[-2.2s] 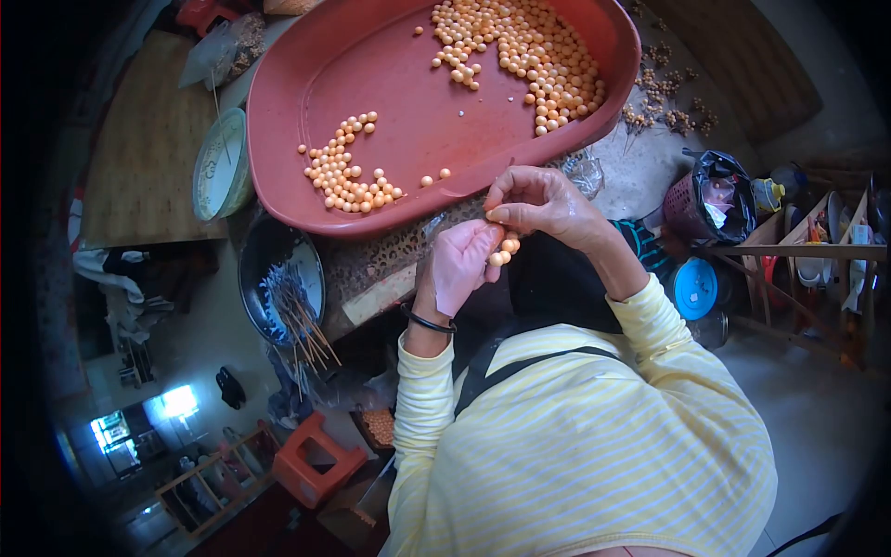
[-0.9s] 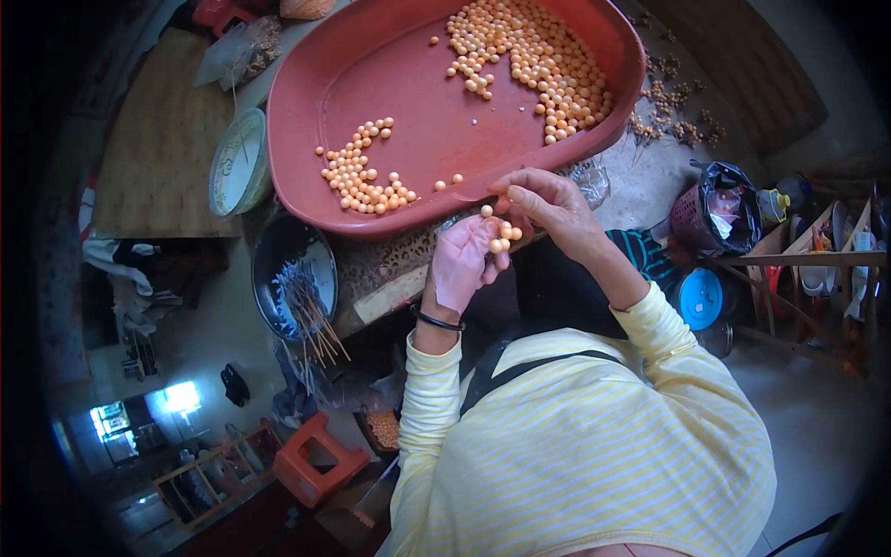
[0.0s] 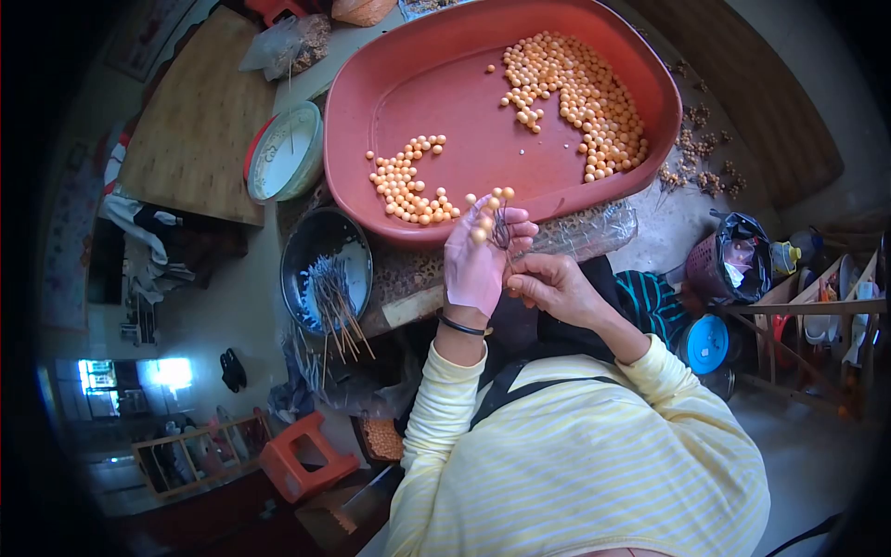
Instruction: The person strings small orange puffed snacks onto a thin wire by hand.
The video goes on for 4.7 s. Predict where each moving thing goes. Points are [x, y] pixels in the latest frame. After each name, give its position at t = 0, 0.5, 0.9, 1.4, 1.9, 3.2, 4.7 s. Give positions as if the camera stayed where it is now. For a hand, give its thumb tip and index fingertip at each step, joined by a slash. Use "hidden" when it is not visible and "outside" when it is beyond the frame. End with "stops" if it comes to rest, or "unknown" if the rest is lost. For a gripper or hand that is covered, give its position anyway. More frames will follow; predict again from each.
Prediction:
wire sprig tipped with orange balls: [497, 227] [506, 214] [502, 214] [497, 215] [484, 218] [484, 244] [512, 249]
left hand: [479, 217]/[502, 200] [492, 222]/[501, 203] [496, 226]/[500, 208] [499, 227]/[501, 213] [481, 230]/[481, 219] [482, 255]/[478, 246] [507, 258]/[505, 252]
right hand: [513, 282]/[508, 285] [517, 271]/[509, 276] [514, 272]/[507, 280] [512, 274]/[504, 284] [534, 246]/[527, 243] [512, 194]/[510, 190] [533, 237]/[526, 230]

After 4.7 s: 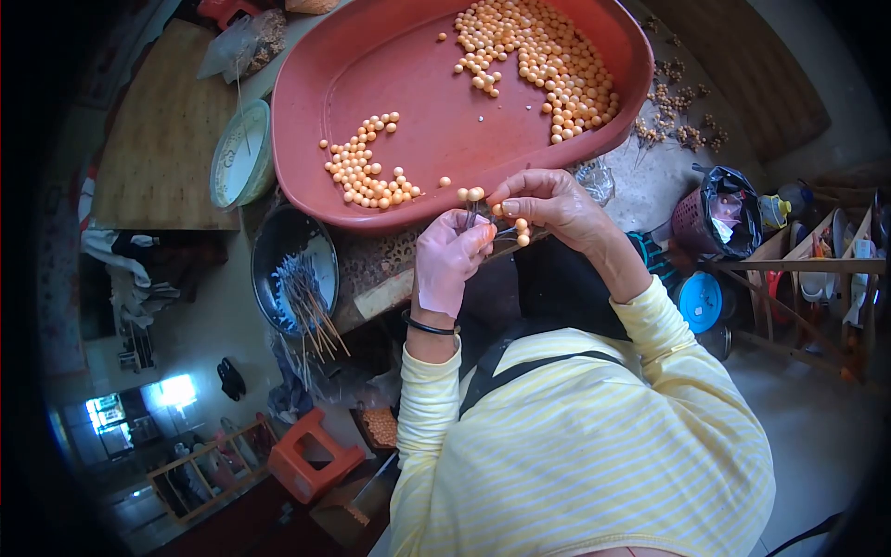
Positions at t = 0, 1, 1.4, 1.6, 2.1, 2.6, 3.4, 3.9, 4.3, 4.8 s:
wire sprig tipped with orange balls: [487, 220] [483, 224] [478, 220] [475, 220] [472, 223] [468, 219] [455, 222] [459, 222] [466, 225] [482, 226]
small orange ball: [497, 210] [494, 218] [493, 216] [491, 218] [489, 219] [488, 220] [472, 224] [473, 225] [482, 230] [499, 234]
small orange ball: [444, 181] [444, 181] [444, 181] [444, 181] [444, 181] [444, 181] [469, 173] [484, 169] [492, 186] [490, 204]
left hand: [484, 230]/[481, 223] [479, 230]/[479, 226] [477, 225]/[475, 220] [475, 222]/[471, 218] [473, 224]/[470, 220] [470, 218]/[470, 216] [457, 224]/[457, 222] [458, 227]/[459, 225] [464, 229]/[463, 227] [479, 231]/[478, 230]
right hand: [507, 206]/[499, 199] [501, 218]/[497, 211] [503, 215]/[500, 211] [499, 217]/[497, 214] [495, 221]/[493, 219] [492, 218]/[490, 217] [466, 175]/[468, 170] [493, 169]/[483, 164] [506, 182]/[488, 180] [503, 200]/[492, 197]

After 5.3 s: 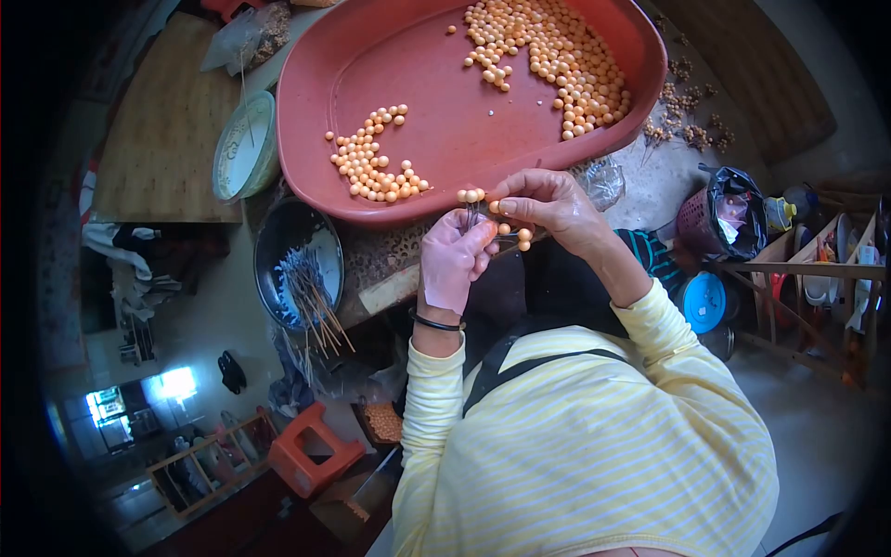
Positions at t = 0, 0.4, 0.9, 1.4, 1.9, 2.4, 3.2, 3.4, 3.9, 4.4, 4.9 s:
wire sprig tipped with orange balls: [486, 220] [484, 220] [481, 221] [482, 219] [484, 220] [479, 216] [478, 212] [477, 209] [467, 200] [477, 188] [463, 186]
right hand: [505, 206]/[498, 202] [501, 211]/[496, 204] [501, 213]/[493, 208] [498, 212]/[491, 208] [500, 209]/[500, 214] [500, 211]/[497, 213] [504, 195]/[493, 190] [509, 189]/[495, 184] [499, 246]/[495, 239] [487, 236]/[486, 232] [488, 234]/[489, 240]

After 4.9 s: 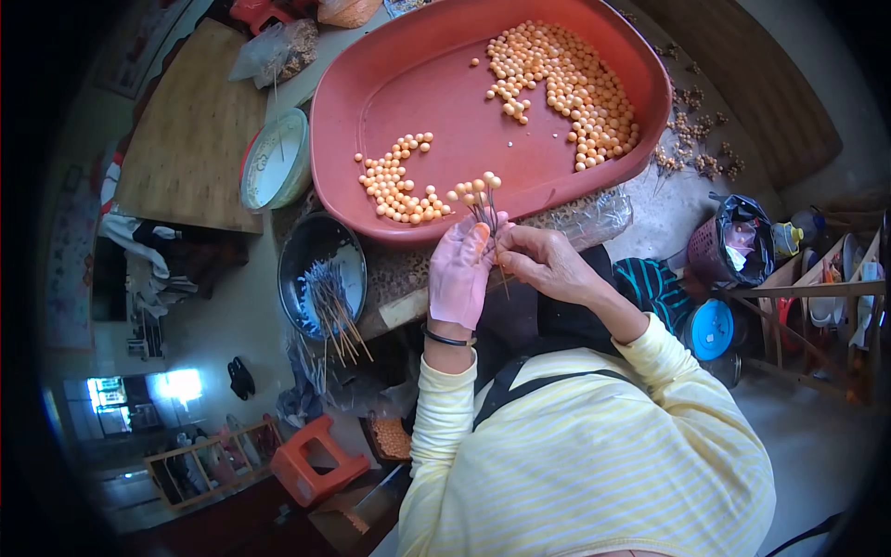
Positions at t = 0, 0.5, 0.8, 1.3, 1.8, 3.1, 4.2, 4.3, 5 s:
wire sprig tipped with orange balls: [483, 212] [474, 210] [478, 209] [478, 210] [475, 211] [418, 239] [428, 227] [432, 225] [453, 222]
small orange ball: hidden hidden hidden hidden hidden hidden [500, 194] [501, 202] [512, 208]
left hand: [482, 230]/[485, 212] [478, 231]/[484, 213] [484, 230]/[486, 216] [486, 232]/[490, 219] [483, 232]/[488, 217] [443, 245]/[441, 233] [451, 233]/[452, 223] [456, 230]/[456, 223] [477, 232]/[475, 226]
right hand: [506, 259]/[506, 265] [516, 254]/[508, 248] [507, 233]/[497, 210] [500, 220]/[501, 208] [498, 221]/[498, 221] [468, 196]/[475, 195] [512, 196]/[504, 189] [513, 201]/[500, 192] [522, 205]/[505, 201]

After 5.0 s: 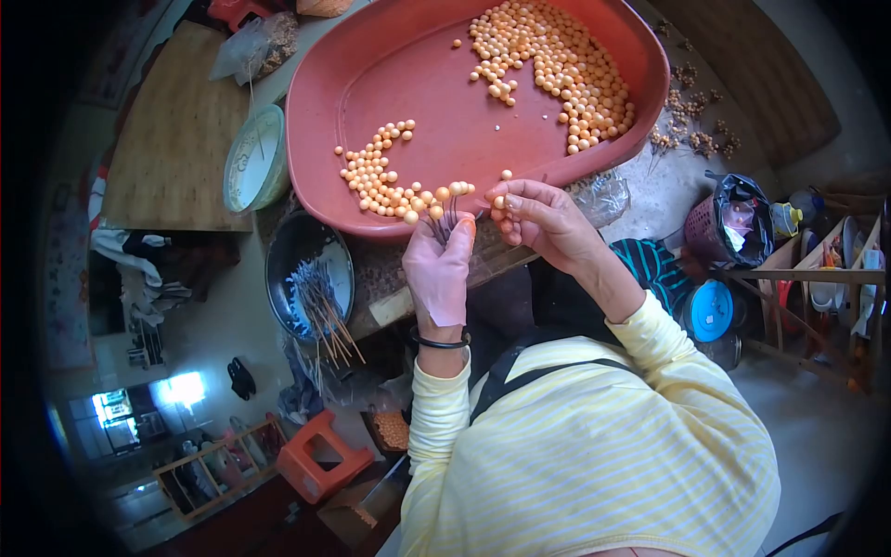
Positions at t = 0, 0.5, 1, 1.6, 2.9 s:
wire sprig tipped with orange balls: [441, 216] [455, 216] [454, 219] [459, 221] [457, 227]
small orange ball: [500, 202] [505, 208] [503, 211] [503, 214] [494, 225]
left hand: [465, 226]/[463, 220] [476, 226]/[473, 219] [477, 229]/[476, 226] [481, 228]/[479, 227] [482, 227]/[485, 226]
right hand: [510, 199]/[493, 194] [518, 202]/[501, 199] [512, 204]/[501, 208] [513, 203]/[500, 210] [501, 225]/[493, 221]

